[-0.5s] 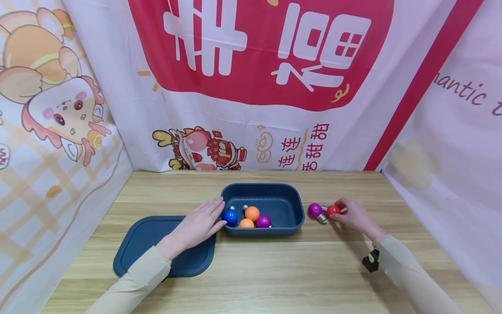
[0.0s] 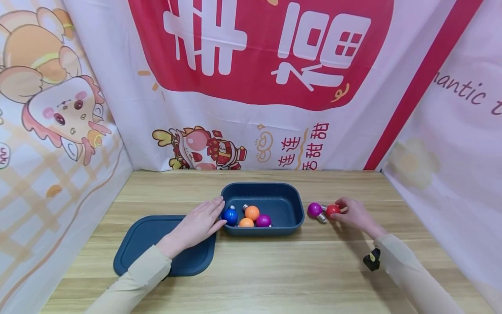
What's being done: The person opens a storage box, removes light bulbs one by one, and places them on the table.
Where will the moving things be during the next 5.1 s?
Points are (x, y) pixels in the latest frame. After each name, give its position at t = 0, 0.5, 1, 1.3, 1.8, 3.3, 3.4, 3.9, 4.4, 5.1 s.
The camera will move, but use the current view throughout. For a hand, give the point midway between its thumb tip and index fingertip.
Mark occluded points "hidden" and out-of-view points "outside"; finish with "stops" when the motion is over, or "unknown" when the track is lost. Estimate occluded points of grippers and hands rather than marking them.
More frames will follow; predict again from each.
right hand: (329, 211) (329, 209) (330, 205) (329, 199) (313, 194) (266, 213) (264, 213) (259, 217) stops

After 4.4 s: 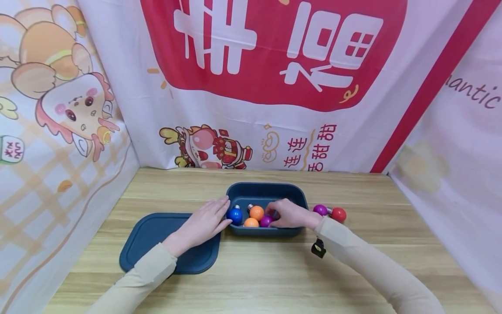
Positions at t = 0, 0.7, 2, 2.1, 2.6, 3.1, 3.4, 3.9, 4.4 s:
purple light bulb: (267, 222) (270, 218) (298, 194) (300, 194) (315, 192) (328, 194) (334, 195) (344, 196) (350, 201)
right hand: (262, 219) (265, 217) (292, 194) (295, 193) (309, 191) (322, 194) (329, 194) (338, 195) (345, 201)

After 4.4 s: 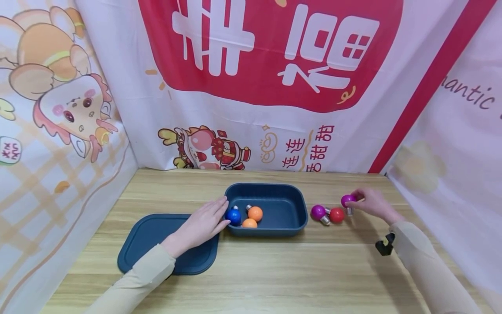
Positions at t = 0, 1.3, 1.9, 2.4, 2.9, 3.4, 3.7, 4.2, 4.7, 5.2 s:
right hand: (343, 201) (343, 208) (342, 208) (344, 205) (340, 196) (326, 192) (317, 191) (301, 193) (280, 197) (261, 206)

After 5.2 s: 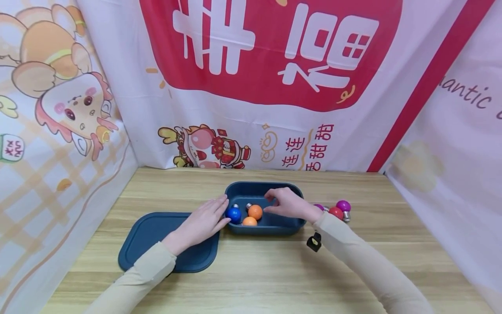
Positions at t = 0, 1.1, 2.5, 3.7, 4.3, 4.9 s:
orange light bulb: (255, 212) (255, 211) (261, 211) (287, 200) (308, 192) (327, 193)
right hand: (260, 205) (250, 211) (255, 210) (282, 201) (303, 193) (322, 194)

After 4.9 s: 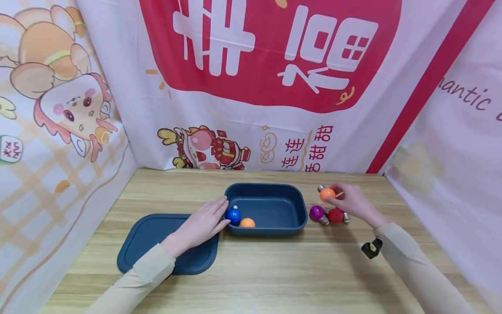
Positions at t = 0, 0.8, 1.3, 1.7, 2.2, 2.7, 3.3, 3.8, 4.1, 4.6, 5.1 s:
orange light bulb: (327, 194) (350, 199) (357, 204) (359, 208) (358, 214) (357, 216) stops
right hand: (322, 195) (345, 200) (352, 203) (355, 209) (355, 213) (354, 215) (355, 214) (355, 206) (350, 202) (332, 195) (313, 195)

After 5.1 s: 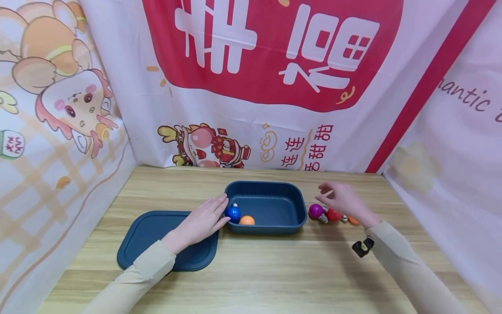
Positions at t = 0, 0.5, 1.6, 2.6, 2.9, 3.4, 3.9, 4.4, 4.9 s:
orange light bulb: (247, 221) (247, 221) (247, 221) (247, 221) (246, 221) (246, 220) (251, 218) (260, 218) (271, 214)
right hand: (312, 194) (291, 197) (254, 212) (243, 216) (242, 217) (241, 219) (246, 217) (256, 215) (266, 211)

